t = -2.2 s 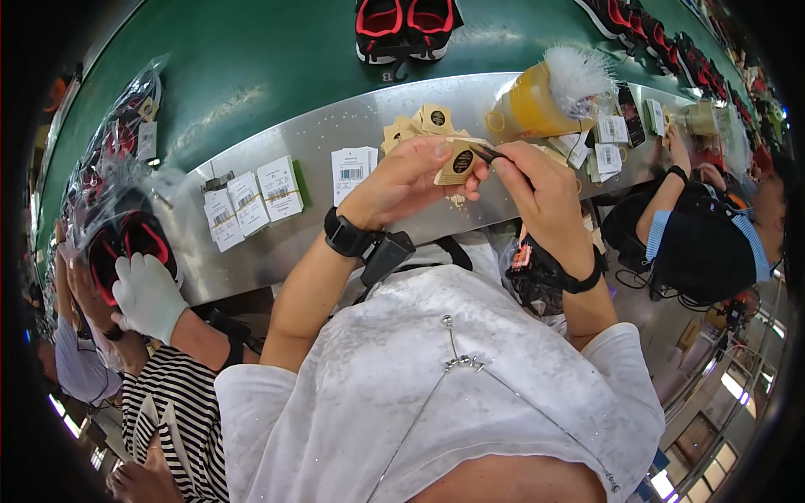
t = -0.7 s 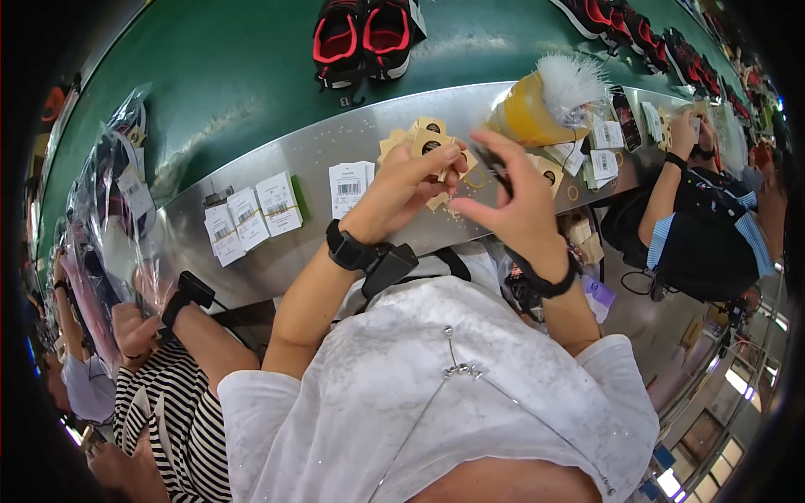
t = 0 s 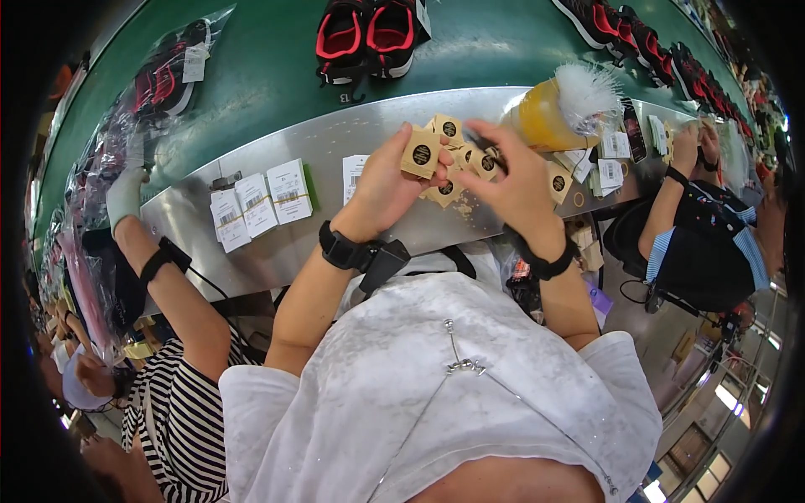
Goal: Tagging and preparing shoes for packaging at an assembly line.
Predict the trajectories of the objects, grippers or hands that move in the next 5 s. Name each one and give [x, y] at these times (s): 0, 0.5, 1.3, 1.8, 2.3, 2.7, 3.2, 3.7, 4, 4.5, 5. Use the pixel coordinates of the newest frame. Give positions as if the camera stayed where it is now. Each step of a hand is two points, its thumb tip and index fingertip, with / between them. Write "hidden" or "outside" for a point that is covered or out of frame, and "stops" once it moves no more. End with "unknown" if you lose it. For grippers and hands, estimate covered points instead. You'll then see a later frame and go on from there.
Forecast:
black thread snips: [488, 148] [456, 172] [461, 183] [469, 158] [471, 164] [479, 166] [567, 183] [547, 179] [508, 176] [483, 129] [486, 141]
small bunch of tan tags: [420, 153] [432, 164] [437, 169] [431, 163] [433, 167] [458, 164] [449, 125] hidden hidden hidden hidden
small bunch of tan tags: hidden hidden hidden hidden hidden [554, 178] [556, 183] [527, 165] [476, 167] [446, 130] [460, 146]
left hand: [404, 125]/[444, 138] [416, 130]/[458, 144] [426, 145]/[456, 152] [415, 142]/[454, 153] [422, 149]/[456, 163] [463, 173]/[466, 155] [473, 170]/[465, 128] [493, 158]/[503, 165] [468, 144]/[494, 160] [433, 122]/[466, 131] [443, 131]/[476, 147]
right hand: [461, 171]/[478, 124] [441, 184]/[439, 143] [434, 188]/[436, 143] [470, 160]/[468, 155] [468, 164]/[466, 159] [480, 176]/[479, 167] [552, 198]/[566, 169] [518, 184]/[539, 164] [474, 188]/[495, 166] [490, 140]/[492, 129] [495, 150]/[496, 144]

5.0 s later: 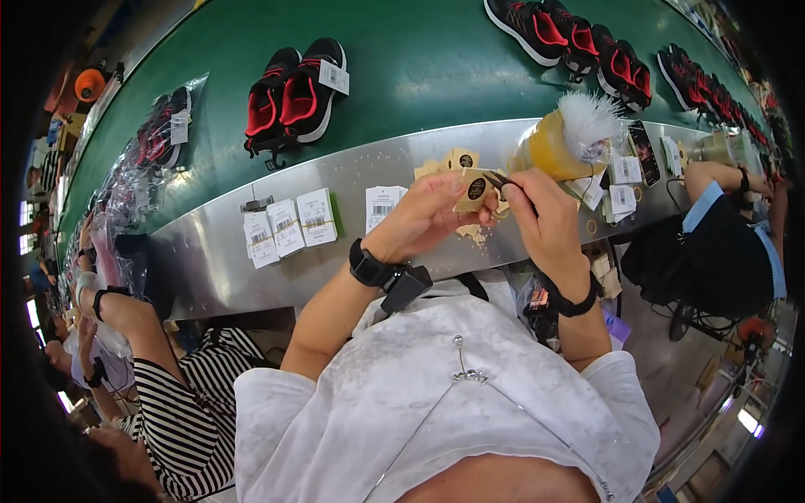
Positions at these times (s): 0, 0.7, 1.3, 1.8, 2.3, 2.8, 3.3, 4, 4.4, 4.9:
black thread snips: [502, 181] [502, 193] [563, 209] [580, 205] [589, 206] [558, 199] [535, 181] [530, 196] [507, 243] hidden
small bunch of tan tags: hidden [563, 200] [563, 200] [572, 202] [576, 203] [529, 190] [504, 184] [507, 198] [480, 192] hidden
left hand: [461, 173]/[493, 186] [489, 215]/[486, 213] [493, 208]/[487, 174] [483, 201]/[481, 167] [486, 191]/[489, 167] [518, 168]/[543, 185] [489, 162]/[521, 180] [506, 213]/[513, 189] [452, 157]/[455, 144] [475, 225]/[487, 189]
right hand: [511, 189]/[512, 183] [510, 202]/[510, 196] [561, 210]/[561, 209] [567, 217]/[578, 191] [572, 216]/[585, 194] [522, 212]/[544, 183] [537, 185]/[536, 179] [528, 201]/[528, 199] [519, 256]/[513, 231] [491, 232]/[488, 222]

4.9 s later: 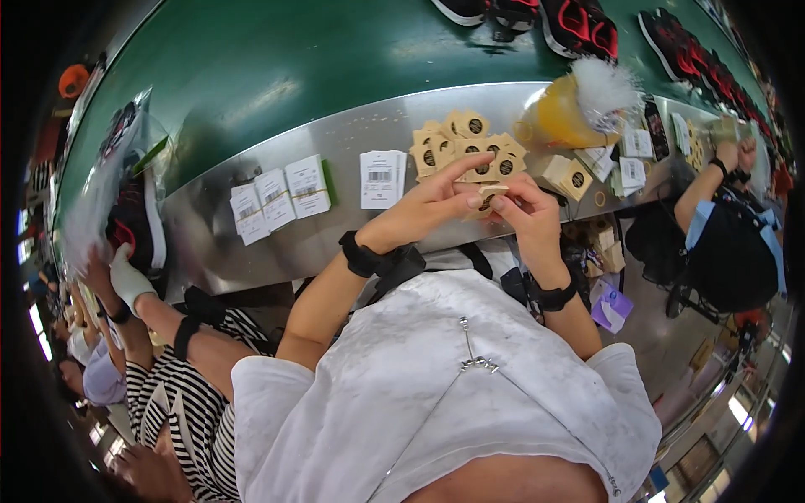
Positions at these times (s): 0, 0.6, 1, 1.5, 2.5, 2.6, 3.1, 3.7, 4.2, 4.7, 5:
tan tag with black logo: [493, 194] [480, 177] [483, 180] [518, 158] hidden hidden hidden [561, 56] hidden hidden hidden
white and green barcode tag: [379, 179] [379, 179] [376, 180] [498, 138] [563, 83] [557, 78] [543, 80] [565, 65] hidden hidden hidden
pair of black and red sneakers: [488, 11] [488, 11] [488, 11] [488, 11] [488, 11] [488, 11] [488, 11] [488, 11] outside [368, 10] [344, 10]
left hand: [478, 194]/[489, 156] [378, 167]/[350, 175] [366, 164]/[360, 166] [493, 116]/[491, 110] [559, 57]/[554, 52] [548, 52]/[541, 47] [540, 61]/[532, 54] [486, 19]/[460, 1] [415, 7]/[392, 10] outside outside
right hand: [493, 201]/[490, 190] [491, 178]/[493, 177] [497, 178]/[504, 170] [570, 126]/[562, 122] [616, 78]/[612, 41] [594, 77]/[592, 34] [575, 76]/[577, 33] [565, 43]/[559, 34] outside outside outside

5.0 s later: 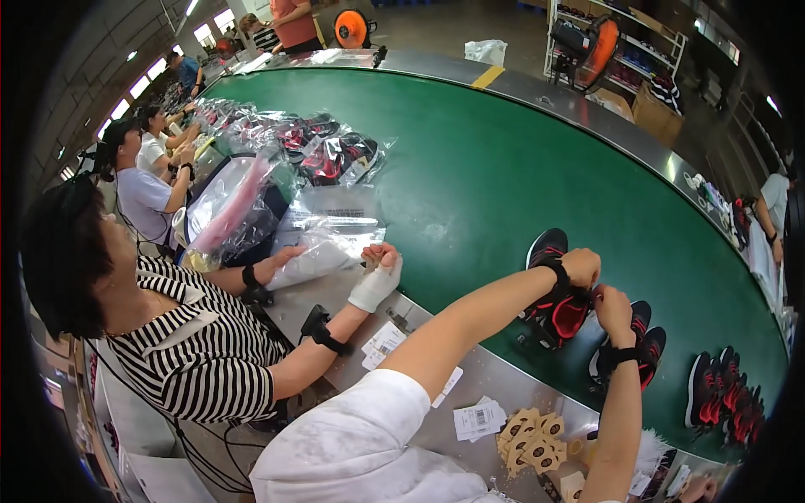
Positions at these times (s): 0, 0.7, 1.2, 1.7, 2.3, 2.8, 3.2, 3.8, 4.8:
white and green barcode tag: hidden [591, 293] [592, 291] [573, 291] [565, 286] stops
pair of black and red sneakers: [555, 292] [548, 289] [544, 285] [534, 285] stops
tan tag with black logo: hidden hidden hidden hidden hidden hidden [543, 448] [537, 453] [629, 476]
white and green barcode tag: [477, 419] [477, 419] [477, 419] [477, 419] [477, 419] [477, 419] [483, 419] [526, 458] [619, 476]
left hand: [582, 291]/[589, 286] [589, 273]/[588, 274] [590, 271]/[591, 265] [579, 270]/[583, 255] [571, 266]/[575, 249] [515, 398]/[500, 383] [493, 405]/[481, 399] [524, 450]/[525, 445] [625, 468]/[633, 464]
right hand: [601, 296]/[598, 296] [598, 279]/[601, 282] [598, 278]/[596, 274] [586, 270]/[582, 271] [577, 265]/[575, 264] [663, 340]/[660, 325] [544, 454]/[559, 442] [547, 463]/[549, 454] [681, 502]/[684, 495]

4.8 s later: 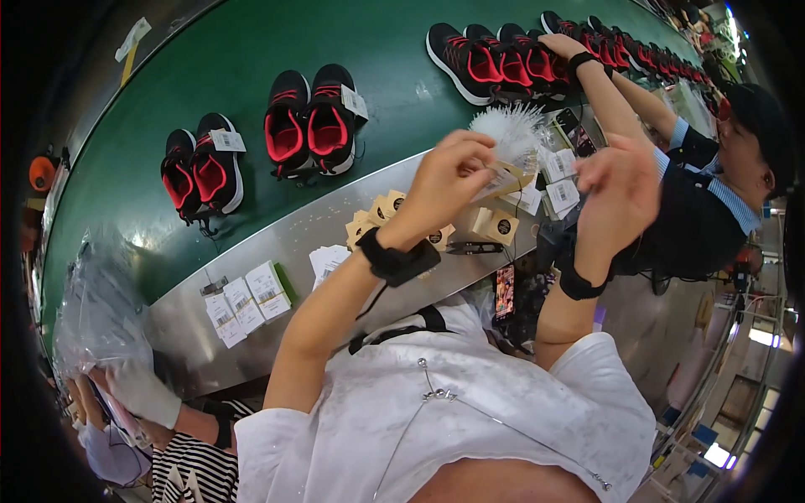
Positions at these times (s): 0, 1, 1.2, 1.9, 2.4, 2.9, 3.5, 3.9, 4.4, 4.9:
tan tag with black logo: [507, 176] [513, 152] [516, 148] [552, 168] [570, 169] [587, 163] hidden hidden hidden hidden
white and green barcode tag: [496, 186] [511, 156] [491, 130] [542, 173] [556, 172] [572, 157] [526, 153] hidden hidden hidden
pair of black and red sneakers: [468, 63] [468, 63] [468, 63] [468, 63] [468, 63] [468, 63] [438, 79] [381, 91] [378, 102] [368, 97]
left hand: [490, 174]/[495, 163] [502, 171]/[503, 161] [509, 188]/[524, 174] [263, 153]/[245, 164] [444, 146]/[425, 137] [511, 193]/[521, 174] [474, 121]/[465, 107] [407, 63]/[404, 64] [404, 74]/[406, 70] [400, 67]/[397, 63]
right hand: [613, 150]/[603, 138] [526, 161]/[520, 134] [532, 174]/[521, 158] [567, 165]/[566, 150] [575, 153]/[575, 137] [607, 159]/[607, 147] [539, 147]/[531, 138] [447, 70]/[435, 61] [415, 74]/[416, 71] [420, 56]/[428, 49]

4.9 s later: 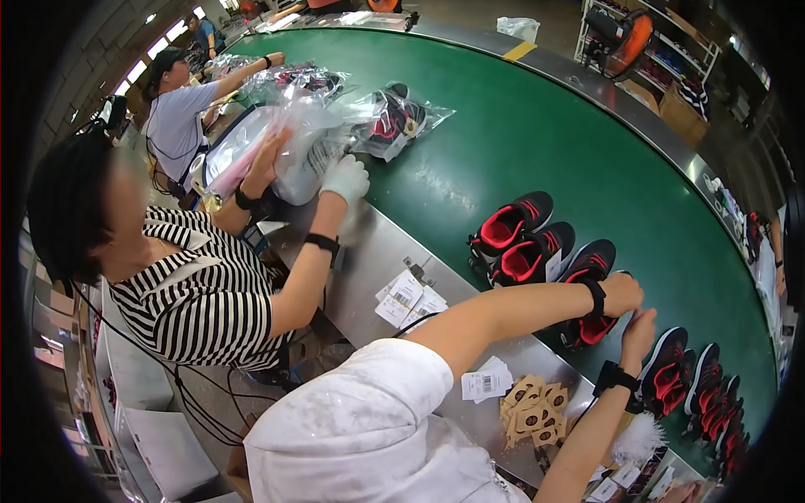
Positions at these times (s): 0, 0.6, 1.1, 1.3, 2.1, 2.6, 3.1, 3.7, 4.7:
white and green barcode tag: hidden hidden [617, 305] [614, 301] [614, 301] [604, 295] [592, 293] [580, 292] [584, 283]
pair of black and red sneakers: [592, 297] [583, 290] [583, 290] [581, 288] [570, 283] [559, 272] [559, 272] [541, 269] [560, 265]
white and green barcode tag: [484, 382] [484, 382] [484, 382] [484, 382] [484, 382] [484, 382] [484, 382] [484, 382] [540, 417]
left hand: [625, 304]/[626, 300] [628, 289]/[630, 292] [618, 285]/[620, 283] [603, 276]/[607, 274] [596, 258]/[595, 254] [614, 276]/[621, 267] [606, 275]/[615, 263] [593, 272]/[604, 252] [528, 408]/[533, 404]
right hand: [639, 310]/[646, 311] [634, 297]/[631, 293] [628, 298]/[625, 293] [624, 298]/[620, 293] [617, 296]/[613, 291] [618, 281]/[613, 276] [612, 276]/[606, 273] [603, 271]/[600, 269] [553, 428]/[556, 422]

